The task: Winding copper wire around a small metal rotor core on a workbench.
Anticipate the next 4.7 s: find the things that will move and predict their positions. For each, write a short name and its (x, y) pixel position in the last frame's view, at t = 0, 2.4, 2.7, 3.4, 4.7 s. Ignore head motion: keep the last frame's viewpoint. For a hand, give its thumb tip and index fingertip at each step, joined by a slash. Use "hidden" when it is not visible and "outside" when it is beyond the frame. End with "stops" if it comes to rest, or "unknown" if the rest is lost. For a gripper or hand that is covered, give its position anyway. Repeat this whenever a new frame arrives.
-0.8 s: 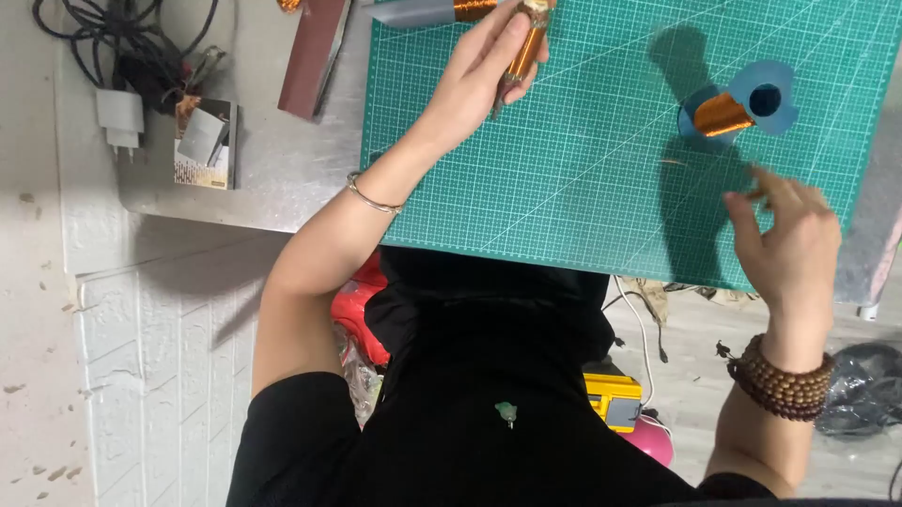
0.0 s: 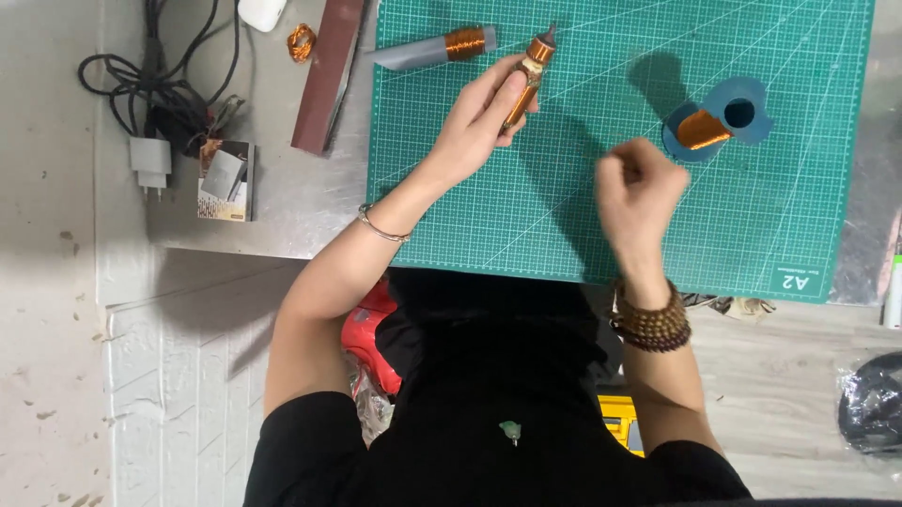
copper-wound metal rotor: (524, 85) (546, 121) stops
thin copper wire strand: (589, 152) (775, 190) hidden hidden (593, 144)
left hand: (521, 82)/(544, 56) (553, 122)/(559, 103) (552, 127)/(557, 110) (554, 123)/(552, 120) (540, 108)/(537, 102)
right hand: (614, 160)/(599, 172) (871, 223)/(863, 228) unknown

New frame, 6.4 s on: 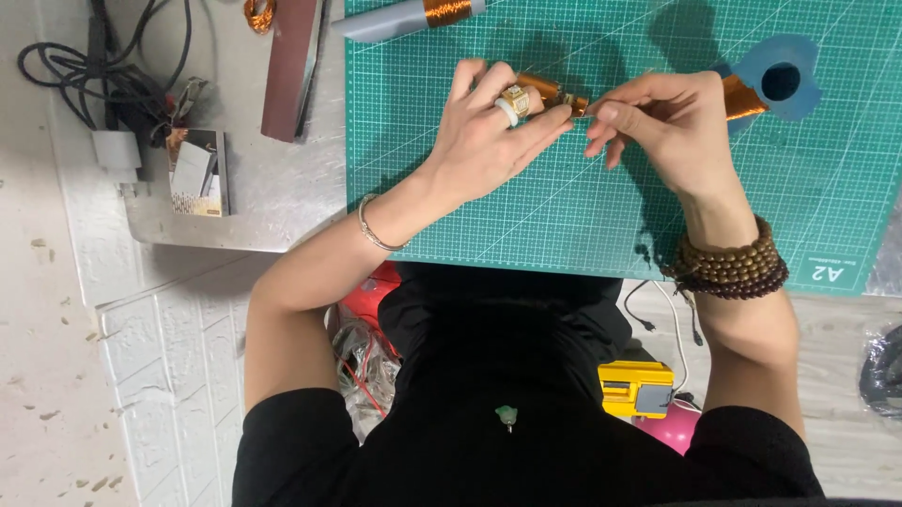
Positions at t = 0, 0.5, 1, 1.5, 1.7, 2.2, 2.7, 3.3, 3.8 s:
thin copper wire strand: (592, 110) (583, 116) (613, 92) (656, 73) (678, 57) (675, 17) (696, 49) (798, 80) hidden
left hand: (575, 121)/(569, 107) (575, 122)/(573, 107) (550, 93)/(547, 92) (519, 74)/(521, 76) (523, 78)/(523, 80) (531, 92)/(531, 89) (451, 111)/(446, 124) (527, 82)/(535, 71) (522, 87)/(527, 81)
right hand: (596, 106)/(590, 119) (578, 120)/(584, 138) (633, 71)/(629, 102) (688, 50)/(672, 74) (712, 45)/(692, 69) (728, 40)/(705, 64) (732, 38)/(717, 60) (846, 58)/(841, 77) (535, 121)/(521, 103)

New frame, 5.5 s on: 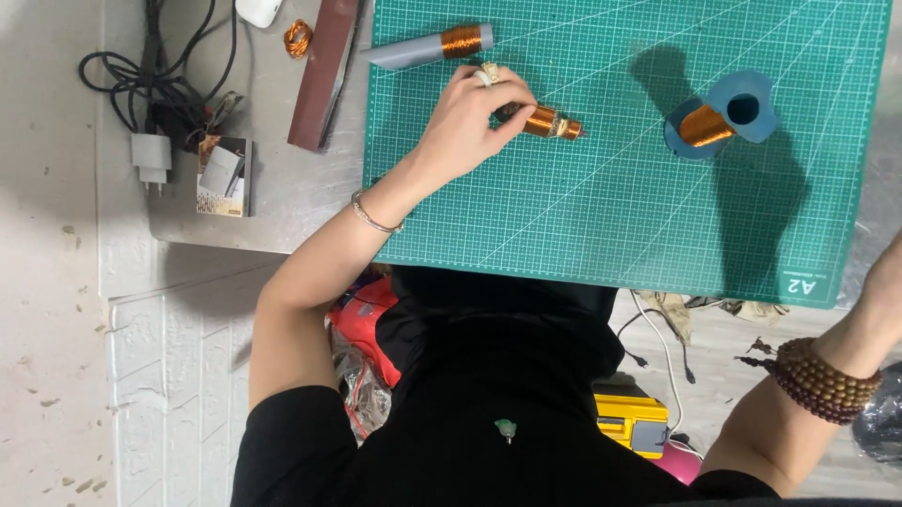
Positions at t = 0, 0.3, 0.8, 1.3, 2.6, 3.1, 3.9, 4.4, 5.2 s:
thin copper wire strand: hidden hidden hidden hidden hidden hidden hidden (588, 145) (557, 169)
left hand: (532, 111)/(534, 108) (573, 96)/(570, 100) (676, 71)/(670, 77) (680, 91)/(670, 103) (568, 156)/(571, 154) (547, 133)/(547, 133) (549, 137)/(548, 132) (544, 136)/(541, 137) (547, 154)/(545, 162)
right hand: (883, 188)/(877, 213) (786, 174)/(780, 184) (604, 171)/(605, 173) (700, 189)/(653, 153) (669, 123)/(624, 157) (627, 132)/(614, 108) (583, 151)/(572, 135) (600, 142)/(595, 152) (564, 163)/(558, 173)

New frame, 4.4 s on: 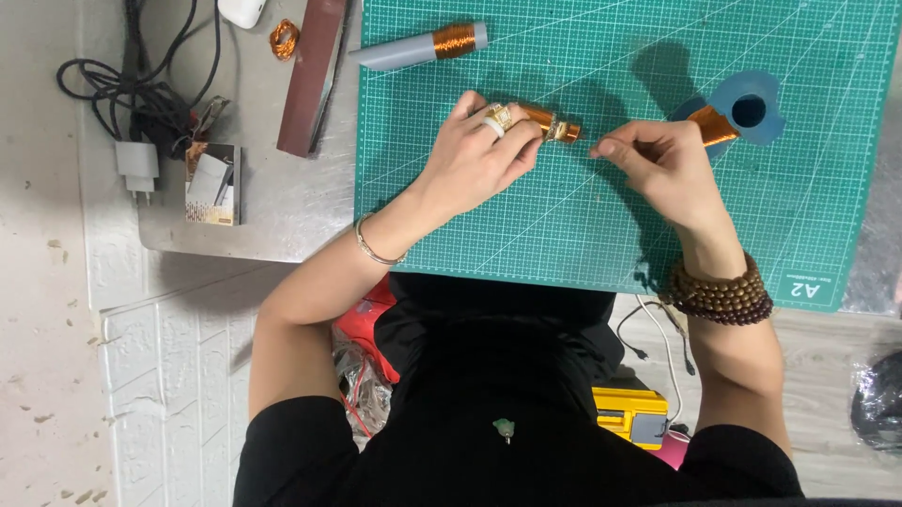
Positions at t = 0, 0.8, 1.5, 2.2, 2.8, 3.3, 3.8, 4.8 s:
thin copper wire strand: (588, 146) (556, 172) (586, 141) (584, 138) (583, 142) (586, 129) (584, 172) hidden
left hand: (542, 138)/(538, 139) (545, 157)/(543, 164) (505, 108)/(521, 97) (513, 119)/(522, 101) stops
right hand: (600, 143)/(596, 153) (563, 165)/(556, 175) (599, 136)/(590, 137) (593, 135)/(584, 132) (591, 139)/(587, 140) (593, 129)/(587, 123) (586, 139)/(582, 135) (577, 130)/(573, 119)

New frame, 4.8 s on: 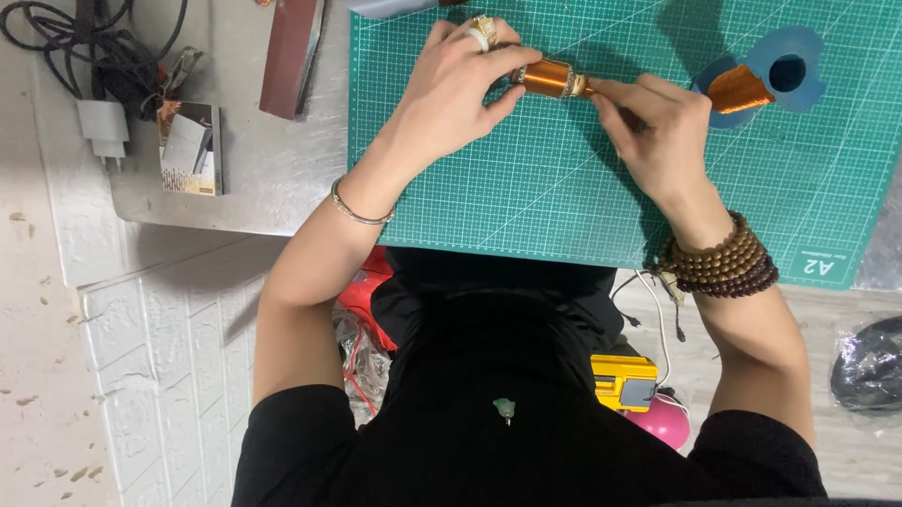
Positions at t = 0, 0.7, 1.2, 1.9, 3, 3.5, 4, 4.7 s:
copper-wound metal rotor: (545, 79) (546, 77) (547, 74) (545, 76) (540, 93) (550, 102) (560, 115) (552, 114)
left hand: (521, 84)/(536, 53) (521, 87)/(537, 53) (522, 87)/(531, 55) (501, 69)/(503, 70) (272, 273)/(277, 283) (540, 147)/(554, 72) (565, 141)/(562, 97) (561, 133)/(565, 67)
right hand: (596, 92)/(592, 79) (586, 92)/(596, 83) (580, 87)/(595, 67) (583, 95)/(590, 76) (477, 119)/(456, 112) (519, 204)/(488, 216) (645, 202)/(648, 133) (589, 166)/(584, 169)

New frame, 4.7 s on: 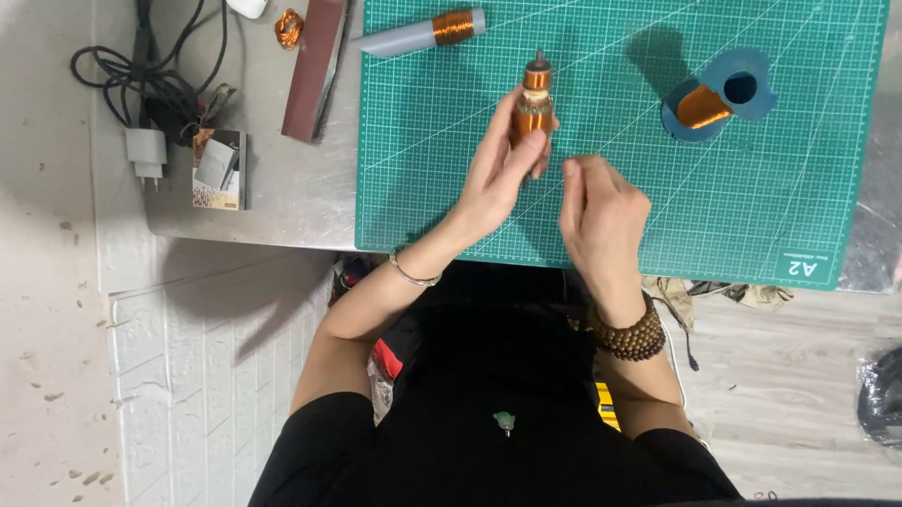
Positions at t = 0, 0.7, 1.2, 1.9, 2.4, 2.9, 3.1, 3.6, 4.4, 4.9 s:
copper-wound metal rotor: (533, 121) (542, 125) (543, 122) (542, 122) (539, 126) (523, 116) (497, 106) (501, 160) (521, 157) (530, 154)
left hand: (542, 137)/(543, 83) (534, 134)/(541, 73) (528, 122)/(539, 69) (538, 129)/(538, 71) (525, 110)/(556, 83) (508, 103)/(539, 81) (488, 91)/(524, 70) (509, 148)/(534, 145) (540, 160)/(542, 173) (536, 185)/(553, 138)
right hand: (568, 165)/(566, 171) (546, 198)/(567, 236) (544, 197)/(563, 237) (541, 198)/(558, 233) (534, 200)/(551, 237) (617, 226)/(587, 234) (586, 226)/(580, 263) (725, 203)/(707, 221) (557, 172)/(563, 154) (605, 153)/(613, 164)

